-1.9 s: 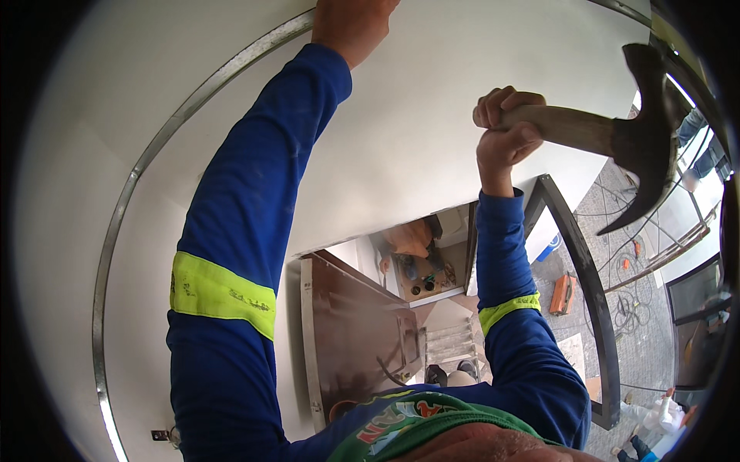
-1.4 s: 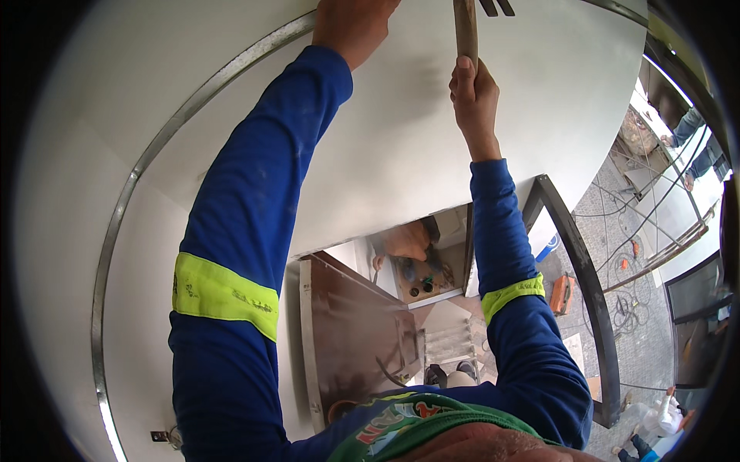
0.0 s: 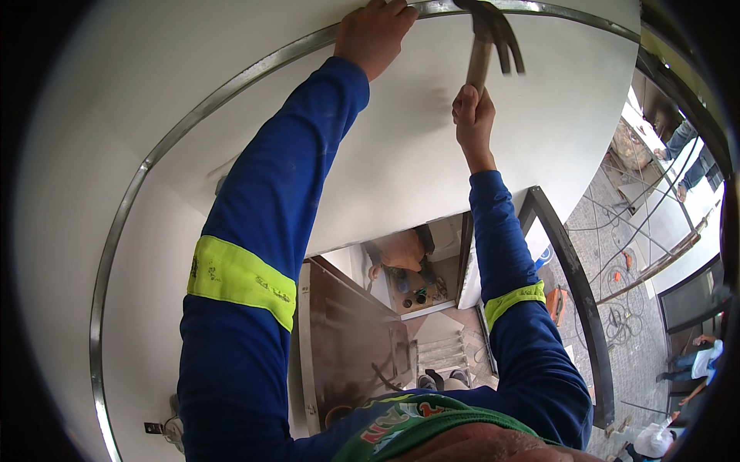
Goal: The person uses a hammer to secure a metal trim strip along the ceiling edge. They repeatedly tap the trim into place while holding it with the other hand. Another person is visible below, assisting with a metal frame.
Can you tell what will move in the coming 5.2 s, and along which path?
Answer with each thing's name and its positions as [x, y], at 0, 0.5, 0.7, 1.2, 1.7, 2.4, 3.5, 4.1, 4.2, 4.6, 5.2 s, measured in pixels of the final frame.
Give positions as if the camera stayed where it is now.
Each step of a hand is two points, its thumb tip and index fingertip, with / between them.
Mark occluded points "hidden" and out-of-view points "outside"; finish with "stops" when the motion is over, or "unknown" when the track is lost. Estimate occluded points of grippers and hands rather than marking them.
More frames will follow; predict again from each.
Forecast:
claw hammer with wooden handle: [481, 55] [516, 135] [518, 289] [594, 314] [608, 294] [605, 288] stops
left hand: [398, 22]/[403, 16] [399, 30]/[406, 22] [404, 25]/[406, 20] [446, 332]/[443, 320] [375, 402]/[371, 399] [377, 422]/[373, 419] [380, 426]/[379, 421] [381, 430]/[375, 423] [380, 425]/[375, 416] [277, 228]/[253, 207] [233, 151]/[216, 132]
right hand: [465, 79]/[460, 96] [489, 169]/[482, 173] [496, 301]/[496, 304] [579, 331]/[585, 332] [598, 310]/[605, 313] [595, 305]/[605, 306] stops

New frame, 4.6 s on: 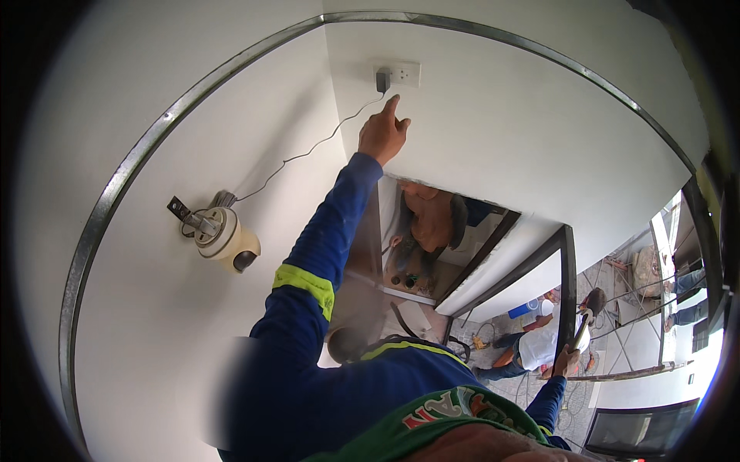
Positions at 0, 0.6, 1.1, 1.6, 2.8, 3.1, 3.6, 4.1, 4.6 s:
claw hammer with wooden handle: [580, 334] [578, 335] [579, 336] [577, 337] [457, 14] [453, 11] [448, 14] [464, 21] [452, 13]
left hand: [407, 125]/[395, 101] [398, 58]/[392, 38] [395, 33]/[402, 18] [389, 34]/[406, 18] [378, 23]/[384, 15] stops
right hand: [567, 344]/[572, 349] [567, 346]/[572, 352] [567, 347]/[570, 353] [567, 349]/[571, 355] [471, 29]/[482, 22] [472, 22]/[483, 14] [463, 22]/[473, 13] [480, 25]/[491, 19] [469, 20]/[478, 14]

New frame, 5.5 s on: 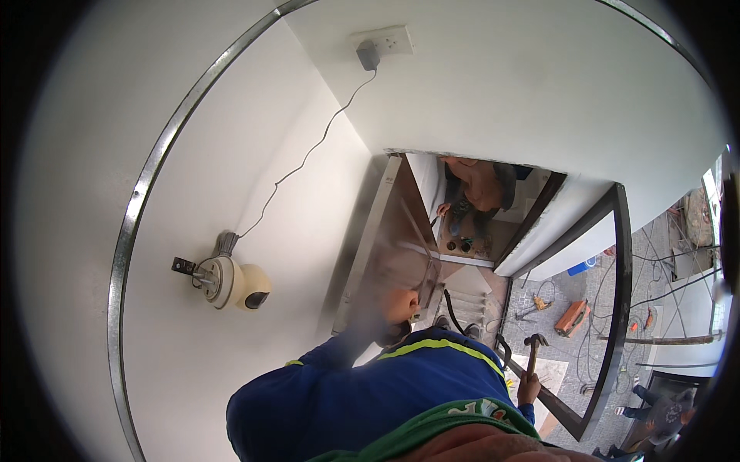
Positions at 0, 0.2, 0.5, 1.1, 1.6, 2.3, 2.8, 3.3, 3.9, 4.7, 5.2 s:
claw hammer with wooden handle: [532, 358] [532, 362] [530, 337] [517, 349] [524, 348] [516, 348] [513, 362] stops
left hand: [419, 308]/[414, 306] [381, 340]/[380, 341] [384, 338]/[383, 334] [384, 335]/[387, 320] [389, 339]/[390, 330] [387, 318]/[389, 316] [389, 313]/[391, 306] [390, 320]/[391, 315] [390, 321]/[390, 316] [391, 318]/[398, 314] [393, 327]/[395, 323]
right hand: [524, 370]/[527, 377] [523, 371]/[525, 378] [521, 351]/[526, 359] [509, 362]/[515, 369] [515, 362]/[520, 369] [507, 362]/[510, 368] [504, 370]/[506, 377] [504, 376]/[507, 386] stops

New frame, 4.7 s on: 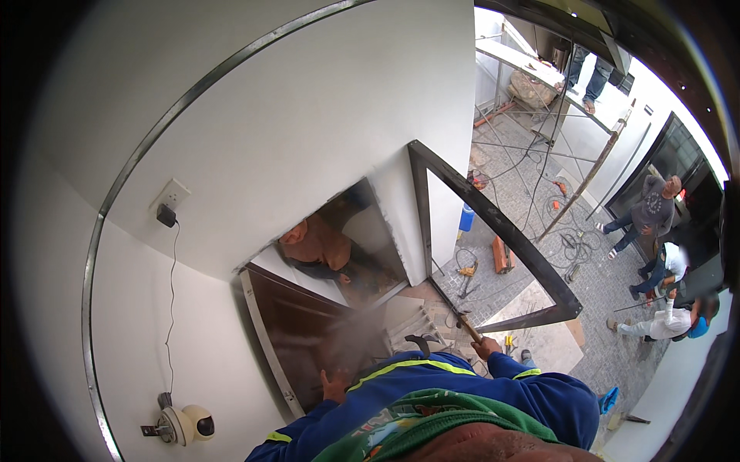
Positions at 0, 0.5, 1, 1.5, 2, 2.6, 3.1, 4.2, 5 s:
claw hammer with wooden handle: [471, 330] [475, 330] [478, 319] [479, 306] [460, 303] [347, 187] [228, 80] [262, 66] [259, 67]
left hand: [346, 387]/[350, 380] [351, 391]/[351, 387] [342, 388]/[339, 385] [370, 338]/[370, 335] [369, 354]/[369, 351] [168, 146]/[166, 132] [173, 138]/[173, 127] [168, 135]/[171, 130] [97, 172]/[98, 169]
right hand: [470, 343]/[480, 346] [475, 344]/[486, 346] [481, 335]/[492, 334] [486, 320]/[500, 314] [467, 317]/[479, 316] [358, 209]/[364, 207] [243, 93]/[251, 84] [274, 80]/[283, 71] [271, 82]/[283, 72]

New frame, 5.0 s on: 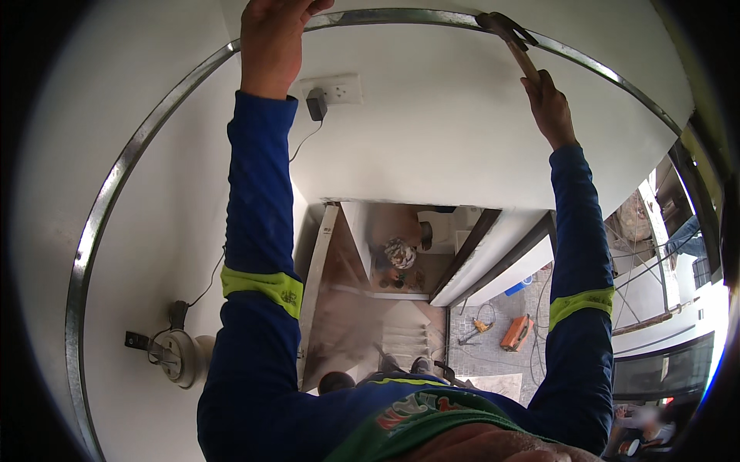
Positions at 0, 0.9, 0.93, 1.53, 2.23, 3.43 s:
claw hammer with wooden handle: [520, 55] [524, 58] [524, 59] [523, 58] [516, 56] [540, 78]
left hand: outside [323, 37]/[327, 30] [327, 9]/[330, 2] [373, 7]/[369, 5] [478, 11]/[477, 8] [480, 6]/[477, 4]
right hand: [523, 78]/[535, 79] [527, 80]/[537, 81] [527, 80]/[538, 82] [527, 80]/[537, 81] [513, 81]/[512, 91] [530, 98]/[541, 100]

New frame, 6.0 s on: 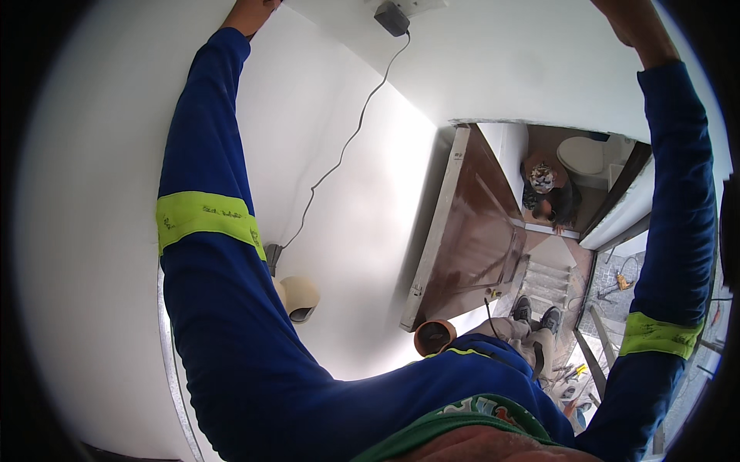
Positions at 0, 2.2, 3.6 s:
left hand: [268, 3]/[269, 7] outside outside

